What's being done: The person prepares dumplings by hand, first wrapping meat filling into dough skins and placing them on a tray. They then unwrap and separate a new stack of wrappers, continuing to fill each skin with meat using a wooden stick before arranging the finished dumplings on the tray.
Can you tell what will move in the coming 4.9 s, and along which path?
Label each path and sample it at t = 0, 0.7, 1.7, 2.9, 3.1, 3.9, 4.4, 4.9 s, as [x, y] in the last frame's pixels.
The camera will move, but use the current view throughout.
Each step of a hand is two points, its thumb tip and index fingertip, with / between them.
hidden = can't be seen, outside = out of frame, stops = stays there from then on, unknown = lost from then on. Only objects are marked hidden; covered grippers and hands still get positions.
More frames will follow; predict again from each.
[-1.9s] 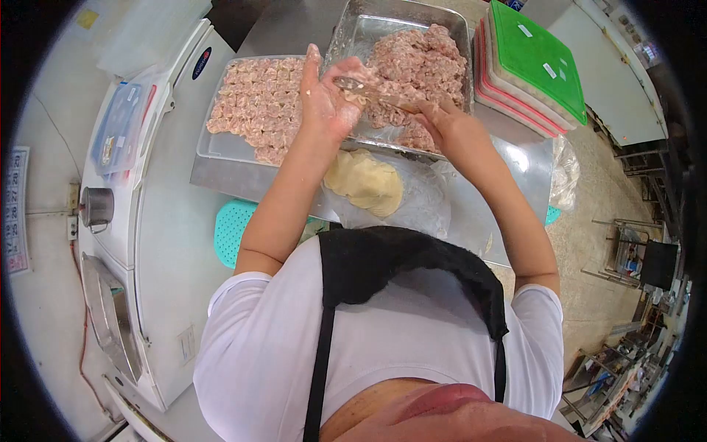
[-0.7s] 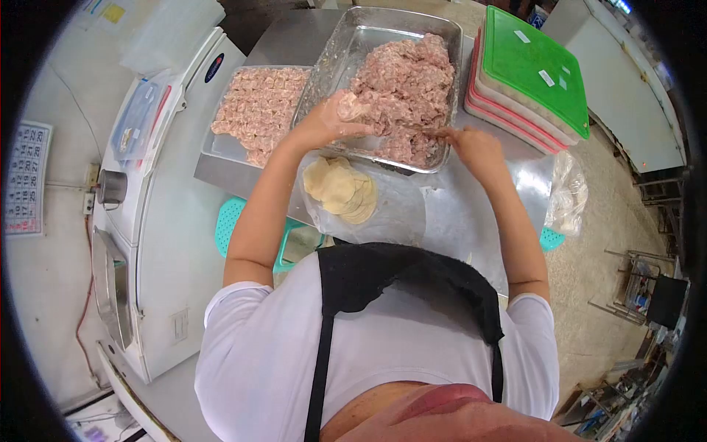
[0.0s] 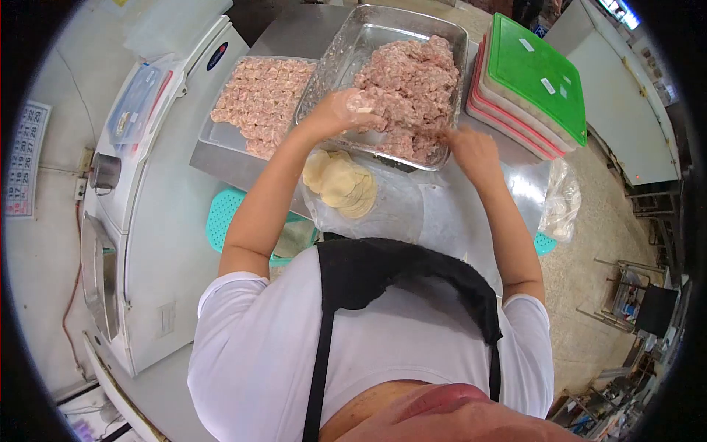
flat filling spreader stick: [418, 129] [324, 122] [347, 148] [410, 143] [419, 121] [413, 118] [382, 114] [387, 132]
meat dumpling in yellow wrapper: [360, 104] [287, 115] [216, 136] [242, 125] [248, 133] hidden hidden hidden
round yellow dumpling wrapper: hidden hidden hidden hidden hidden [311, 139] [275, 126] [274, 125]
left hand: [375, 122]/[365, 105] [311, 126]/[311, 100] [227, 137]/[227, 114] [248, 131]/[244, 110] [286, 130]/[289, 112] [306, 135]/[315, 128] [266, 120]/[275, 115] [269, 128]/[276, 125]
right hand: [441, 137]/[439, 124] [363, 137]/[364, 119] [347, 182]/[349, 176] [441, 166]/[440, 170] [453, 129]/[461, 134] [428, 118]/[435, 119] [402, 116]/[407, 119] [395, 130]/[415, 135]

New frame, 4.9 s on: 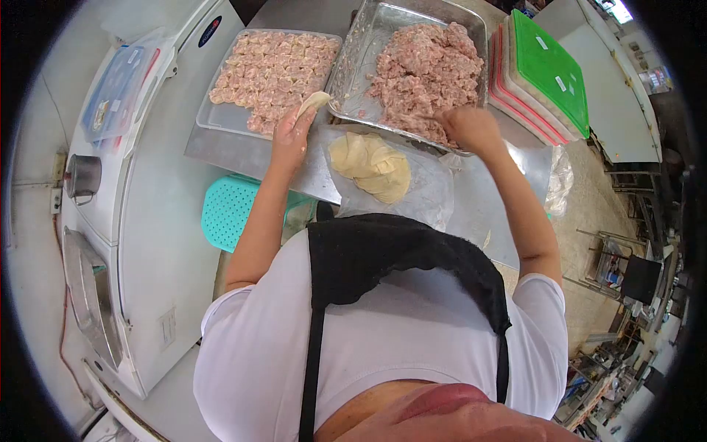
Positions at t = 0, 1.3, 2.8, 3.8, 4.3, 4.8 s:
flat filling spreader stick: [429, 117] [405, 97] [443, 128] [443, 112] [442, 119] [319, 102]
round yellow dumpling wrapper: [314, 105] [325, 81] [384, 65] [404, 102] [402, 109] [265, 96]
left hand: [311, 108]/[314, 104] [308, 69]/[322, 64] [407, 72]/[391, 37] [420, 117]/[406, 90] [416, 134]/[415, 101] [288, 114]/[280, 71]
right hand: [440, 116]/[454, 122] [420, 107]/[423, 118] [454, 131]/[458, 128] [467, 127]/[466, 121] [472, 146]/[466, 130] [352, 122]/[358, 109]

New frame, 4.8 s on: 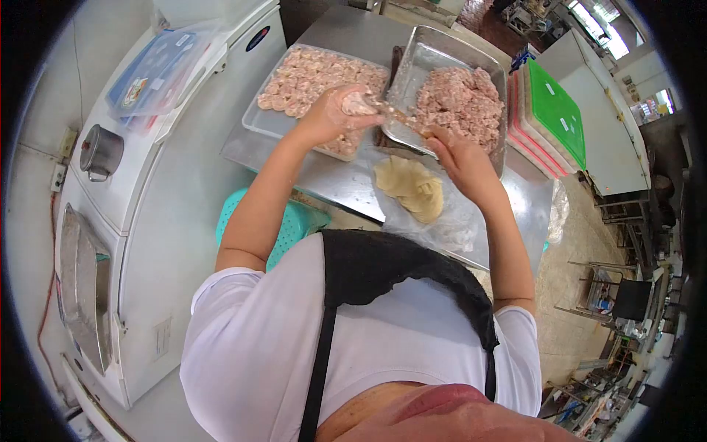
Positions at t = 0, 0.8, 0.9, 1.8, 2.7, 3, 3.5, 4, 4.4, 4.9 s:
flat filling spreader stick: [404, 119] [455, 168] [458, 169] [468, 164] [466, 162] [467, 142] [465, 147] [474, 134] [473, 118] [487, 141]
round yellow dumpling wrapper: [357, 104] [295, 117] [297, 116] [310, 119] hidden hidden hidden hidden hidden hidden
round yellow dumpling wrapper: hidden hidden hidden hidden [427, 164] [422, 158] [432, 159] [444, 148] [451, 112] [451, 116]
left hand: [382, 124]/[369, 86] [300, 124]/[293, 95] [302, 120]/[298, 92] [317, 139]/[305, 116] [424, 154]/[420, 152] [421, 156]/[423, 150] [428, 151]/[432, 149] [448, 145]/[451, 135] [444, 81]/[450, 82] [431, 80]/[454, 92]
right hand: [434, 141]/[434, 132] [463, 190]/[459, 185] [466, 192]/[463, 188] [484, 172]/[484, 171] [482, 165]/[485, 171] [481, 146]/[481, 157] [482, 149]/[490, 161] [485, 145]/[483, 162] [485, 131]/[473, 128] [510, 159]/[509, 151]

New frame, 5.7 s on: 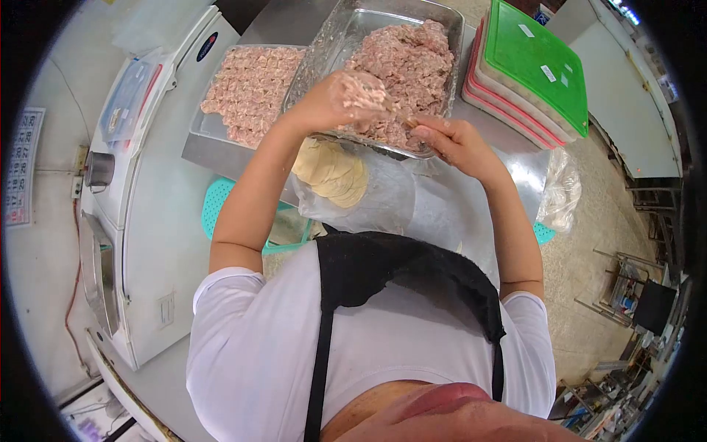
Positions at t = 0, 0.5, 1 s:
round yellow dumpling wrapper: [363, 95] [343, 97] [357, 98]
left hand: [376, 116]/[378, 94] [361, 107]/[355, 88] [360, 114]/[361, 99]
right hand: [421, 129]/[413, 120] [426, 115]/[430, 110] [411, 127]/[405, 118]

